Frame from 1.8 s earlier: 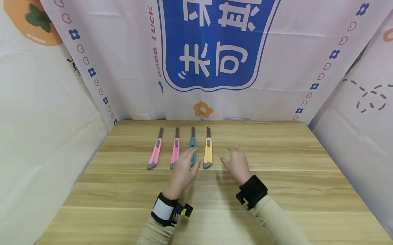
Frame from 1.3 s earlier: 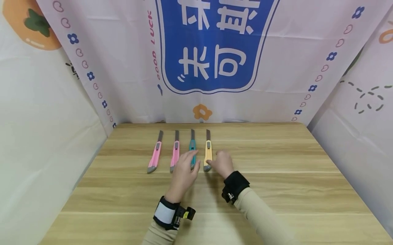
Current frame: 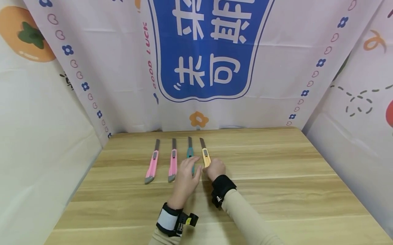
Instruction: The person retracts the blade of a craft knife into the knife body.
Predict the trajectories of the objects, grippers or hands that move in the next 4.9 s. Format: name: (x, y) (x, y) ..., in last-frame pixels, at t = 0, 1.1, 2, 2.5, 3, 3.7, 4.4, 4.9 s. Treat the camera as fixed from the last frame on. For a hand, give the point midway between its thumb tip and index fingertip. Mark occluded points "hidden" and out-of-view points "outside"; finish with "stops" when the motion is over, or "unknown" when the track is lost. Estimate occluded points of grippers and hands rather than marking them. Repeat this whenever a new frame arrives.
yellow craft knife: (207, 160) (221, 151) (220, 150) (218, 150) (219, 152) (231, 169) (221, 174) (216, 177)
left hand: (195, 162) (201, 162) (213, 167) (214, 171) (216, 174) (226, 191) (216, 196) (212, 200)
right hand: (202, 169) (214, 161) (213, 162) (212, 163) (213, 161) (227, 153) (214, 157) (207, 160)

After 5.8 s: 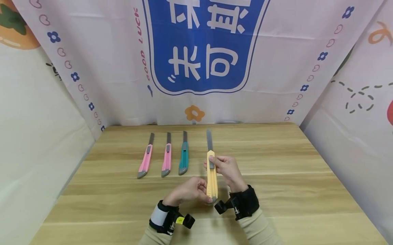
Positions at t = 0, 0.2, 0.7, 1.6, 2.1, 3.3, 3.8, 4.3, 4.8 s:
left hand: (206, 198) (205, 197) (205, 195) (205, 196) (206, 193) (206, 195) (205, 192) stops

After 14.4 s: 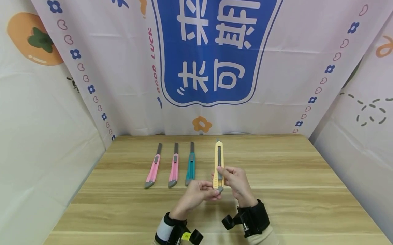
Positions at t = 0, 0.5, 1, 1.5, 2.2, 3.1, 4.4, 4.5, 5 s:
yellow craft knife: (219, 167) (218, 166) (219, 165) (218, 165) (219, 163) (220, 163) (218, 162) (217, 162) (210, 165)
left hand: (214, 189) (213, 188) (213, 188) (212, 187) (213, 186) (213, 186) (213, 184) (213, 184) (210, 182)

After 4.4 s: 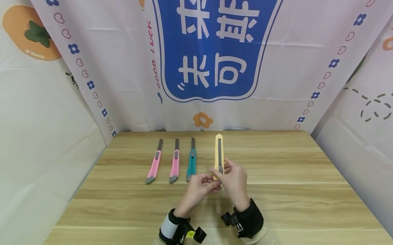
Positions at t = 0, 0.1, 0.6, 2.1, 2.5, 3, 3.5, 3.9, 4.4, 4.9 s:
yellow craft knife: (219, 160) (218, 160) (208, 164) (195, 165) (194, 165) (193, 166) (186, 164) stops
left hand: (214, 180) (213, 180) (211, 178) (189, 166) (189, 166) (188, 165) (181, 161) stops
right hand: (211, 164) (211, 165) (210, 167) (202, 169) (201, 169) (201, 169) (192, 163) (188, 164) (184, 167) (185, 166)

